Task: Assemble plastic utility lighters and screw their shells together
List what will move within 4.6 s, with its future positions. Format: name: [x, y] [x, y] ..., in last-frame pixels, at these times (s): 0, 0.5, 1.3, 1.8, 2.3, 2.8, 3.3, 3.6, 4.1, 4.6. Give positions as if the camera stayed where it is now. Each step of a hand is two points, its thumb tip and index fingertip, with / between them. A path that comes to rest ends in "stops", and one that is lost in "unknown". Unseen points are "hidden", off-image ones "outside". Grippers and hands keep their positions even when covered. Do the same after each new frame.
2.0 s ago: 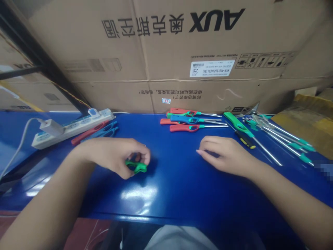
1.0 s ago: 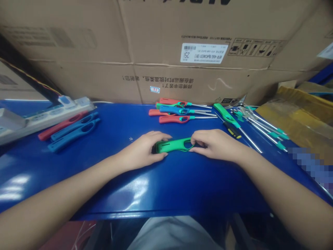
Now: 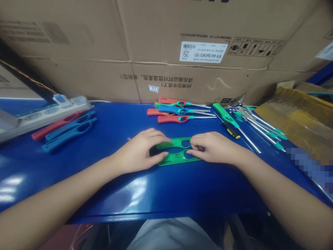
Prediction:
green lighter shell half: [178, 158] [173, 151] [177, 152] [172, 148] stops
metal lighter nozzle with wired igniter: hidden hidden hidden hidden [255, 112] [212, 120] [183, 148] [182, 148] [180, 150] [180, 152]
left hand: [167, 153]/[172, 144] [161, 148]/[167, 144] [163, 149]/[170, 143] [168, 157]/[172, 150] [165, 156]/[168, 151] [163, 144]/[159, 139] [166, 150]/[173, 146] [173, 155]/[177, 149] [171, 151]/[178, 148] [172, 155]/[175, 153]
right hand: [188, 153]/[198, 153] [187, 147]/[184, 145] [213, 117]/[214, 120] [246, 124]/[250, 122] [251, 110]/[255, 107] [210, 127]/[212, 122] [185, 152]/[182, 150] [183, 152]/[178, 149] [183, 152]/[178, 154] [184, 153]/[174, 154]

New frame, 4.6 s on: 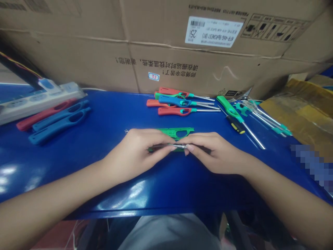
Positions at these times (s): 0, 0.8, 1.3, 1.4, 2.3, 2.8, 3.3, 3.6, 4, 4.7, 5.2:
metal lighter nozzle with wired igniter: [183, 147] [181, 150] [180, 151] [180, 152] [181, 152] [180, 152] [182, 152] [187, 150] [198, 141] [206, 139] [201, 146]
left hand: [174, 150]/[178, 148] [178, 150]/[172, 159] [180, 151]/[172, 162] [180, 151]/[171, 163] [179, 154]/[175, 160] [181, 152]/[176, 163] [181, 155]/[178, 158] [182, 159]/[184, 154] [184, 156]/[184, 143] [172, 141]/[172, 160] [175, 143]/[171, 152]
right hand: [188, 148]/[176, 148] [183, 154]/[176, 155] [182, 156]/[180, 155] [182, 156]/[180, 155] [182, 155]/[180, 154] [183, 156]/[182, 155] [181, 156]/[180, 157] [182, 156]/[188, 157] [191, 144]/[202, 150] [198, 140]/[209, 144] [196, 148]/[207, 147]

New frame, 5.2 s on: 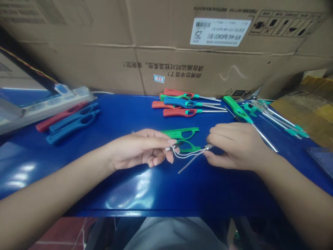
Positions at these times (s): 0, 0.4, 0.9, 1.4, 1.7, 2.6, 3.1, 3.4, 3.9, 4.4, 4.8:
metal lighter nozzle with wired igniter: [208, 147] [206, 147] [206, 149] [204, 149] [201, 150] [189, 153] [191, 153] [190, 155] [187, 158] [190, 155] [194, 158]
left hand: [181, 144]/[177, 153] [179, 145]/[178, 149] [180, 151]/[181, 155] [179, 148]/[182, 151] [177, 147]/[176, 149] [177, 143]/[179, 145] [183, 145]/[184, 145] [187, 150]/[186, 148] [184, 153]/[189, 148] [182, 141]/[182, 151] [184, 150]/[184, 155]
right hand: [202, 149]/[214, 149] [200, 150]/[212, 150] [201, 152]/[211, 155] [199, 153]/[211, 155] [195, 159]/[201, 156] [190, 154]/[197, 161] [186, 158]/[186, 160] [187, 160]/[185, 163] [187, 162]/[187, 166] [189, 159]/[189, 163] [185, 163]/[185, 165]

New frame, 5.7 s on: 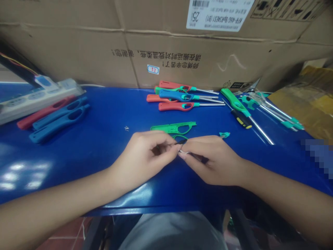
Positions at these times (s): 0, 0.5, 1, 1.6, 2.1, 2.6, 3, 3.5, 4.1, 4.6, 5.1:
metal lighter nozzle with wired igniter: [186, 153] [185, 151] [186, 151] [186, 145] [189, 150] [187, 150] [186, 150] [186, 149] [193, 144] [190, 147] [188, 144]
left hand: [179, 148]/[176, 155] [176, 149]/[177, 146] [177, 149]/[180, 146] [179, 144]/[179, 149] [178, 147]/[176, 153] [177, 149]/[175, 156] [177, 150]/[175, 158] [179, 147]/[175, 157] [177, 141]/[172, 151] [179, 145]/[174, 155] [183, 142]/[178, 157]
right hand: [183, 155]/[188, 164] [182, 155]/[185, 164] [182, 153]/[183, 164] [183, 149]/[182, 157] [184, 151]/[183, 156] [182, 151]/[182, 155] [184, 148]/[183, 154] [184, 149]/[179, 152] [188, 144]/[187, 149] [185, 145]/[194, 148] [183, 146]/[190, 146]

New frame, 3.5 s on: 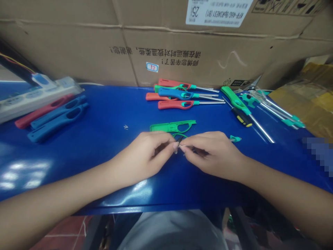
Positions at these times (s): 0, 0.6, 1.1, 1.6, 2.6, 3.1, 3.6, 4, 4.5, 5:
metal lighter nozzle with wired igniter: [186, 147] [192, 143] [189, 145] [187, 143] [189, 144] [185, 147] [184, 147] [185, 145] stops
left hand: [178, 145]/[174, 155] [177, 140]/[172, 150] [178, 143]/[173, 154] [182, 141]/[177, 155] [182, 144]/[180, 159] [185, 143]/[180, 158] [182, 145]/[178, 159] [183, 145]/[179, 160] [184, 148]/[179, 164] [187, 149]/[180, 165]
right hand: [183, 148]/[179, 151] [188, 143]/[186, 148] [184, 144]/[193, 147] [182, 145]/[190, 145] [184, 146]/[185, 153] [188, 150]/[183, 158] [182, 151]/[187, 153] [180, 149]/[187, 149] [181, 153]/[182, 147] [182, 155]/[185, 147]

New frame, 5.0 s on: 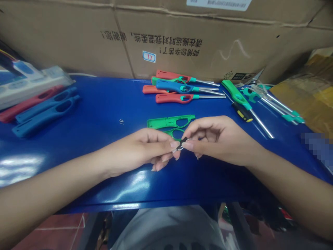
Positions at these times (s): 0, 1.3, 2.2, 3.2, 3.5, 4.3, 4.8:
metal lighter nozzle with wired igniter: [186, 141] [186, 140] [185, 142] [180, 145] [182, 141] stops
left hand: [187, 144]/[178, 161] [183, 142]/[178, 159] [182, 146]/[178, 156] [183, 142]/[175, 156] [182, 140]/[178, 153] [179, 145]/[179, 149] [179, 141]/[178, 147]
right hand: [181, 151]/[184, 143] [178, 143]/[179, 142] [184, 148]/[185, 153] [187, 149]/[185, 153] [184, 149]/[188, 153] [189, 150]/[187, 155] [188, 146]/[183, 152]

